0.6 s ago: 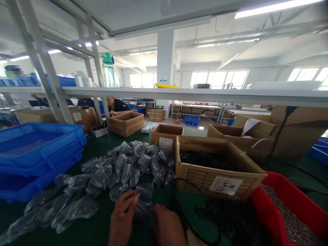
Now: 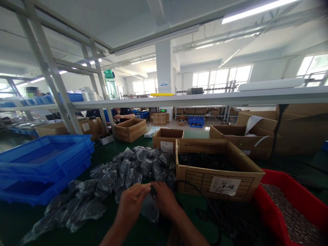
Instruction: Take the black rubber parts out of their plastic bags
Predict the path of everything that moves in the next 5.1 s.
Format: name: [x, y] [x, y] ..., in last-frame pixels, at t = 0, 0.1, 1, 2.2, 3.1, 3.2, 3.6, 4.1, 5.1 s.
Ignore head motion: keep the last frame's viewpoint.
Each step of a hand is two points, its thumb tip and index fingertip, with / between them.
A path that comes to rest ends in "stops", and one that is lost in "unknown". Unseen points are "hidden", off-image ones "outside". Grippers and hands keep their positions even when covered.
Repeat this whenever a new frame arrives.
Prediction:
clear plastic bag: [150, 208] [141, 203] [128, 237] [128, 241] [124, 238] [128, 234] [127, 234] [131, 222] [121, 230]
clear plastic bag: hidden hidden [137, 196] [133, 200] [134, 191] [137, 190] [140, 194] [135, 202] [126, 206]
black rubber part: hidden hidden [138, 197] [132, 201] [134, 193] [140, 190] [142, 193] [142, 185] [136, 204]
left hand: [148, 187]/[151, 186] [136, 180]/[138, 178] [132, 196]/[139, 189] [133, 203]/[132, 190] [135, 196]/[134, 190] [137, 198]/[138, 192] [142, 203]/[142, 194] [141, 186]/[142, 189] [130, 182]/[131, 183]
right hand: [157, 197]/[150, 184] [150, 198]/[146, 184] [139, 208]/[142, 183] [149, 198]/[148, 200] [139, 199]/[137, 185] [138, 199]/[135, 190] [146, 192]/[144, 194] [143, 181]/[142, 182] [159, 174]/[156, 174]

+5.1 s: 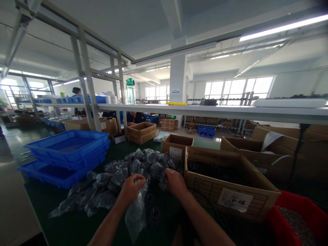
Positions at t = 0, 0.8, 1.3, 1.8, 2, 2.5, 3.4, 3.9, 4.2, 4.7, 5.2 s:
clear plastic bag: [135, 217] [136, 220] [137, 222] [139, 223] [140, 224] [146, 221] [141, 218] [141, 227] [140, 230] [146, 235] hidden
clear plastic bag: [163, 180] [152, 181] [145, 185] [150, 186] [149, 184] [155, 191] [155, 209] hidden hidden hidden hidden
clear plastic bag: hidden hidden hidden hidden hidden hidden [163, 172] [153, 193] [153, 192] [150, 209] [152, 231]
black rubber part: [163, 182] [153, 182] [145, 186] [148, 186] [148, 186] [159, 189] hidden hidden hidden hidden hidden
black rubber part: hidden hidden hidden hidden hidden hidden [164, 174] [153, 194] [149, 196] hidden hidden
right hand: [169, 177]/[166, 177] [154, 190]/[152, 172] [154, 188]/[152, 186] [164, 185]/[162, 185] [159, 187]/[158, 179] [163, 199]/[159, 181] [162, 176]/[166, 171] [157, 187]/[156, 186] [162, 180]/[162, 187] [150, 227]/[148, 201] [156, 239]/[150, 236]

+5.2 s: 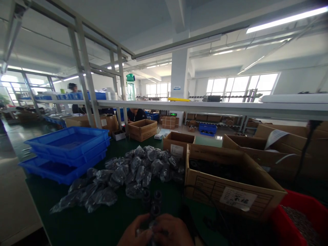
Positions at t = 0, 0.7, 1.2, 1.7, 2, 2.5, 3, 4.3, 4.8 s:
clear plastic bag: hidden hidden outside [152, 240] outside [155, 243] [158, 235] [149, 212] [148, 241]
clear plastic bag: [153, 229] [163, 209] [166, 209] [156, 200] [158, 197] [158, 200] [151, 197] [149, 194] hidden
black rubber part: hidden [160, 222] [164, 221] [156, 214] hidden hidden hidden hidden [170, 220]
left hand: [152, 228]/[151, 216] [162, 235]/[155, 206] [157, 213]/[159, 209] [150, 200]/[153, 211] [155, 213]/[152, 201] [150, 204]/[153, 214] [145, 200]/[148, 205] [146, 215]/[146, 226] unknown
right hand: [157, 237]/[151, 234] [173, 183]/[171, 189] [173, 185]/[172, 186] [158, 220]/[153, 207] [164, 207]/[157, 201] [162, 201]/[159, 205] [150, 230]/[149, 225] [157, 226]/[155, 204] [161, 241]/[156, 238]

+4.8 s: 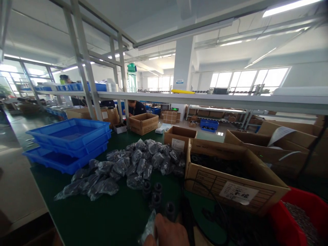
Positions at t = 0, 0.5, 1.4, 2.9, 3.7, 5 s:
clear plastic bag: [149, 231] [133, 233] stops
clear plastic bag: [135, 181] [136, 182] [140, 200] [164, 191] [164, 210] hidden
clear plastic bag: hidden hidden [149, 175] [149, 175] [149, 175] [171, 190]
black rubber part: [135, 181] [136, 187] [139, 201] [161, 194] [137, 185] hidden
right hand: [161, 230]/[156, 227] outside/[144, 231] [152, 201]/[147, 200] [171, 182]/[166, 178] [164, 193]/[164, 204] [181, 171]/[182, 183]

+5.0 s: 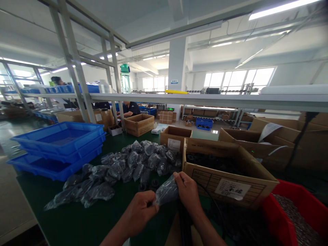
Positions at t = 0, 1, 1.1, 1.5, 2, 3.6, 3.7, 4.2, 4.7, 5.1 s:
clear plastic bag: [167, 191] [162, 186] [161, 180] [175, 191] hidden hidden hidden hidden hidden hidden
clear plastic bag: hidden hidden hidden [140, 167] [144, 177] [143, 215] [144, 219] [151, 215] [165, 187] [169, 207]
black rubber part: [162, 195] [160, 189] [158, 190] hidden hidden hidden hidden hidden hidden hidden
black rubber part: hidden hidden hidden hidden [143, 178] [145, 216] [144, 220] hidden hidden hidden
left hand: [156, 208]/[151, 212] [161, 187]/[163, 194] [158, 179]/[159, 183] [145, 170]/[142, 164] [142, 181]/[144, 169] [141, 213]/[142, 211] [143, 214]/[143, 211] [142, 176]/[140, 178] [151, 169]/[150, 169] [146, 163]/[147, 165]
right hand: [177, 171]/[178, 183] [158, 189]/[160, 172] [161, 187]/[160, 170] [176, 184]/[171, 185] [160, 188]/[155, 177] [163, 212]/[156, 199] [149, 234]/[144, 204] [156, 204]/[150, 207] [176, 171]/[176, 175] [165, 180]/[163, 172]

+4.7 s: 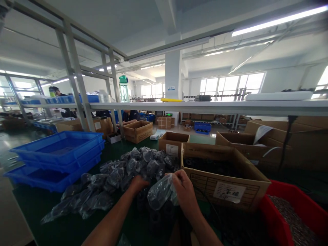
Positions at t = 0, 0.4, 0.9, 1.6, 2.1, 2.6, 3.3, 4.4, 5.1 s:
clear plastic bag: [162, 192] [166, 211] [163, 211] [170, 215] [178, 223] [172, 221] [186, 222] [181, 229] [179, 219]
clear plastic bag: hidden [143, 175] [148, 185] [144, 182] [142, 183] [149, 177] hidden hidden hidden
clear plastic bag: hidden hidden hidden hidden hidden hidden [156, 167] hidden [170, 176]
black rubber part: hidden [143, 176] [147, 186] [140, 183] hidden hidden hidden hidden hidden
left hand: [150, 175]/[148, 176] [144, 169]/[145, 171] [146, 178]/[148, 176] [138, 172]/[139, 171] [143, 179]/[146, 178] [149, 167]/[151, 167] [169, 169]/[166, 165] unknown
right hand: [172, 175]/[172, 180] [162, 185]/[160, 177] [159, 183]/[156, 185] [167, 187]/[162, 188] [173, 190]/[170, 191] [164, 189]/[165, 172] [186, 202]/[178, 192] [178, 195]/[175, 198] [167, 182]/[167, 175]

